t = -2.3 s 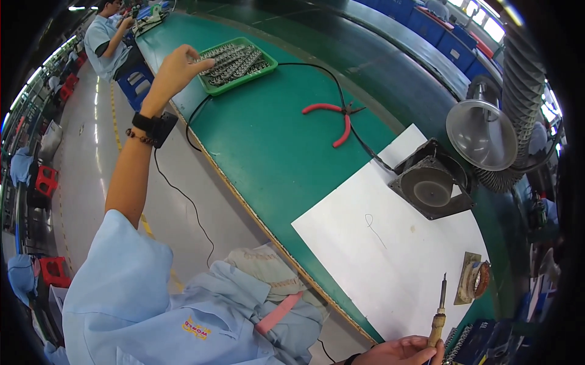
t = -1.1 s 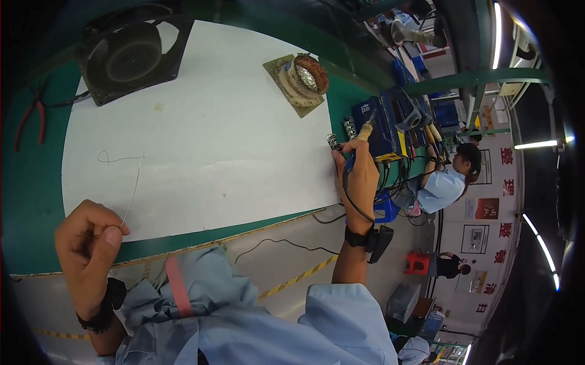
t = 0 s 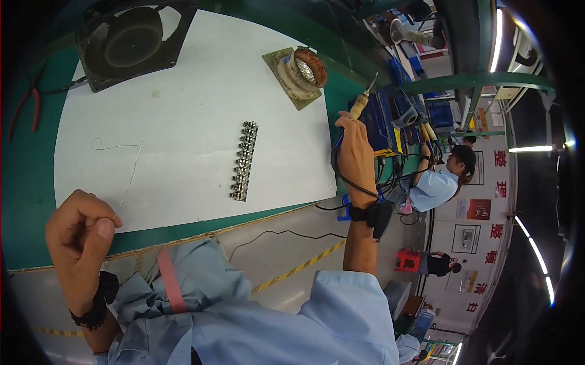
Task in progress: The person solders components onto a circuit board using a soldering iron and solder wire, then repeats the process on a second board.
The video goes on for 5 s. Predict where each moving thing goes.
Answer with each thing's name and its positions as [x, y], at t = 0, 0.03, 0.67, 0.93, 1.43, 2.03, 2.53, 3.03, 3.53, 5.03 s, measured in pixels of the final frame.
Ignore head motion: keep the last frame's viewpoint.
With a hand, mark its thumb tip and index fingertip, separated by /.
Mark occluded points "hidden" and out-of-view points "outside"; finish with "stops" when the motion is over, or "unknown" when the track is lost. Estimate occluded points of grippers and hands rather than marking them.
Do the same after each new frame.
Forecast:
soldering iron with wooden grip: [358, 108] [358, 108] [361, 112] [365, 113] [368, 116] [356, 113] [371, 124] [335, 133] [332, 148] [256, 170]
length of solder wire: [129, 185] [128, 186] [131, 189] [112, 258] hidden hidden [159, 187] [159, 187] [161, 188] [146, 209]
circuit board strip with metal connectors: hidden hidden hidden hidden [348, 133] [328, 133] [350, 136] [282, 144] [284, 163] [206, 172]
circuit board strip with metal connectors: hidden hidden hidden hidden hidden [317, 129] [319, 142] stops
left hand: [107, 219]/[106, 223] [107, 219]/[106, 223] [111, 219]/[109, 222] [138, 266]/[131, 259] [269, 304]/[258, 294] [154, 219]/[154, 222] [138, 224]/[141, 222] [139, 224]/[142, 222] [141, 224]/[144, 222] [136, 226]/[136, 221]
right hand: [350, 142]/[345, 124] [350, 142]/[345, 124] [352, 147]/[347, 127] [352, 143]/[348, 127] [351, 141]/[355, 126] [329, 140]/[342, 121] [346, 136]/[361, 133] [291, 155]/[322, 144] [299, 174]/[314, 167] [217, 213]/[235, 211]

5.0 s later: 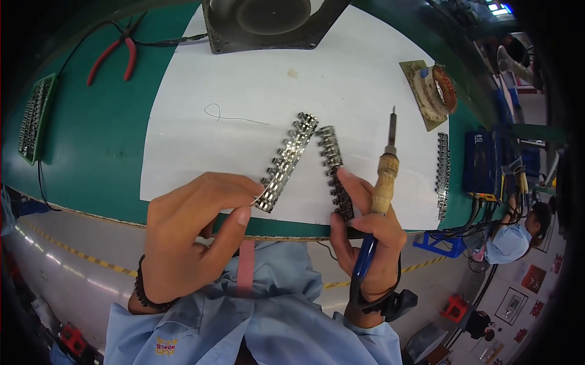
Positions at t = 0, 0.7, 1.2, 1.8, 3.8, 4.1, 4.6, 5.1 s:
soldering iron with wooden grip: [385, 184] [371, 209] [381, 183] [391, 177] [374, 181] [371, 179] [385, 181] [403, 166]
length of solder wire: [262, 195] [323, 223] [299, 237] [286, 253] hidden [268, 187] [261, 178] [268, 185]
circuit board strip with metal connectors: [335, 172] [351, 165] stops
left hand: [244, 210]/[246, 206] [277, 246]/[282, 241] [260, 256]/[257, 239] [232, 280]/[213, 262] unknown
right hand: [331, 217]/[353, 221] [301, 247]/[340, 263] [311, 232]/[365, 235] [331, 229]/[381, 221] [421, 225]/[410, 194] [418, 222]/[408, 193] [422, 231]/[419, 190] [446, 206]/[438, 183]

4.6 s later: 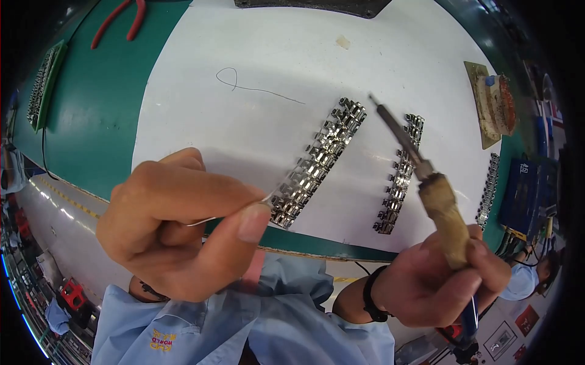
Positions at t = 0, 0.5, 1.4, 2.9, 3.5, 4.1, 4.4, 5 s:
soldering iron with wooden grip: [442, 210] [463, 193] [446, 185] [431, 198] [446, 204] [431, 198] [435, 205] [451, 200]
length of solder wire: [283, 182] [292, 193] [295, 186] [296, 182] [294, 187] [300, 178] [292, 184] [297, 186]
left hand: [258, 209]/[229, 200] [266, 219]/[238, 211] [272, 214]/[243, 201] [271, 211]/[243, 199] [270, 215]/[240, 204] [271, 199]/[250, 189] [263, 205]/[240, 195] [273, 213]/[246, 202]
right hand: [468, 287]/[477, 231] [500, 260]/[494, 222] [496, 227]/[475, 199] [481, 244]/[475, 216] [484, 253]/[481, 221] [481, 245]/[472, 221] [475, 262]/[475, 229] [499, 253]/[481, 218]

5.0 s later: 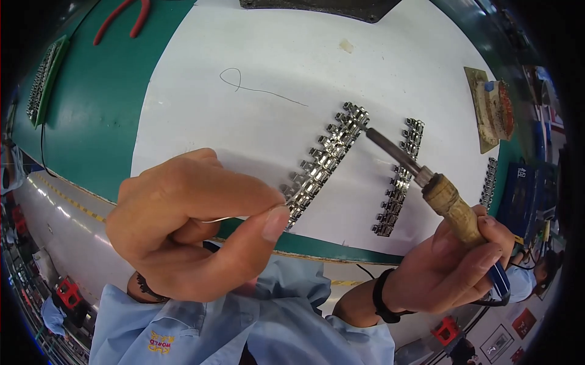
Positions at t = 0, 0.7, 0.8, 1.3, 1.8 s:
soldering iron with wooden grip: [450, 203] [441, 196] [441, 196] [440, 195] [442, 218]
left hand: [275, 214]/[249, 202] [279, 208]/[253, 198] [279, 209]/[253, 198] [273, 203]/[254, 192] [276, 215]/[247, 205]
right hand: [497, 255]/[479, 221] [494, 242]/[473, 209] [494, 241]/[473, 209] [493, 239]/[470, 207] [490, 266]/[478, 235]

